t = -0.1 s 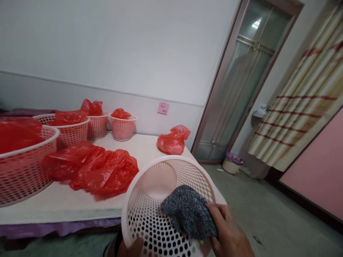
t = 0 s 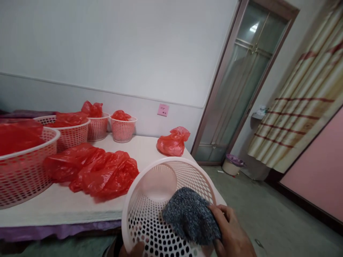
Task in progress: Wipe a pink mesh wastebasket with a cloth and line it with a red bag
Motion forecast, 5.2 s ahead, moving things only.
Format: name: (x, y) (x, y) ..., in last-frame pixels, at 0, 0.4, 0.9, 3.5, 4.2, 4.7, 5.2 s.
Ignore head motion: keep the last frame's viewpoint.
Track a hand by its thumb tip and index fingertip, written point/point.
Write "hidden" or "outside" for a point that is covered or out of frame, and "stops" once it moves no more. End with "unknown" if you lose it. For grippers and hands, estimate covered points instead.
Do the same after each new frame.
pink mesh wastebasket: (166, 205) (166, 202) (180, 208) (176, 203) (179, 203) (168, 200) (162, 201)
blue-gray cloth: (190, 215) (192, 213) (184, 201) (155, 219) (158, 233) (165, 217) (183, 200)
right hand: (224, 236)/(207, 208) (218, 215)/(203, 200) (183, 182)/(185, 184) (149, 196)/(147, 189) (158, 224)/(149, 207) (172, 235)/(164, 233) (198, 204)/(190, 193)

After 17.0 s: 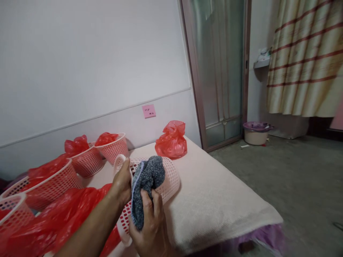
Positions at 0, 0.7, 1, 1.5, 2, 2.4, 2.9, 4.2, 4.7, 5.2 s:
pink mesh wastebasket: (145, 189) (141, 186) (140, 186) (137, 187) (137, 185) (136, 183) (141, 180) (146, 176) (140, 186) (147, 178)
blue-gray cloth: (147, 186) (158, 172) (177, 176) (152, 168) (136, 194) (162, 178) (173, 176) (132, 195) (166, 178) (180, 175)
left hand: (134, 158)/(146, 159) (140, 222)/(145, 208) (123, 195)/(123, 192) (120, 182)/(123, 180) unknown
right hand: (136, 217)/(143, 189) (157, 193)/(157, 175) (174, 182)/(175, 169) (164, 192)/(162, 174) (129, 235)/(131, 205) (154, 194)/(158, 178) (168, 182)/(171, 170) (134, 232)/(134, 205) (161, 195)/(164, 178) (172, 183)/(179, 170)

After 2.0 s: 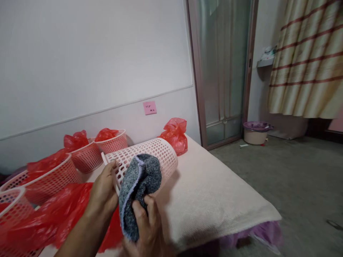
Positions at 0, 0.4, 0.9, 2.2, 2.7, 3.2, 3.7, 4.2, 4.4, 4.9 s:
pink mesh wastebasket: (140, 180) (139, 179) (143, 175) (148, 172) (143, 181) (150, 174) (155, 160) (154, 174) (153, 168) (167, 166)
blue-gray cloth: (138, 189) (165, 174) (176, 172) (134, 191) (169, 174) (184, 172) (184, 169) (192, 161) (158, 181) (164, 181)
right hand: (131, 229)/(134, 200) (157, 190)/(161, 174) (171, 178)/(175, 166) (136, 227)/(137, 200) (164, 190)/(168, 174) (176, 179)/(183, 167) (173, 186)/(179, 172) (186, 177)/(193, 164) (157, 211)/(160, 188) (159, 208)/(158, 187)

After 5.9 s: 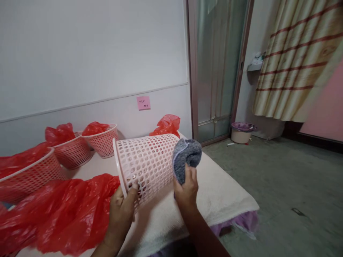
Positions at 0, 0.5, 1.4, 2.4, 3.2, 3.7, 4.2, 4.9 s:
pink mesh wastebasket: (147, 168) (139, 180) (155, 171) (145, 165) (140, 171) (142, 184) (140, 187) (141, 163)
blue-gray cloth: (186, 158) (167, 157) (157, 177) (138, 185) (170, 197) (195, 177) (194, 169) (172, 184)
left hand: (138, 182)/(139, 181) (122, 179)/(125, 174) (138, 173)/(146, 168) (127, 179)/(127, 179) unknown
right hand: (175, 177)/(180, 162) (179, 180)/(179, 161) (150, 202)/(152, 182) (145, 213)/(140, 191) (167, 182)/(165, 178) (188, 169)/(184, 166) (188, 166)/(188, 163) (159, 192)/(164, 180)

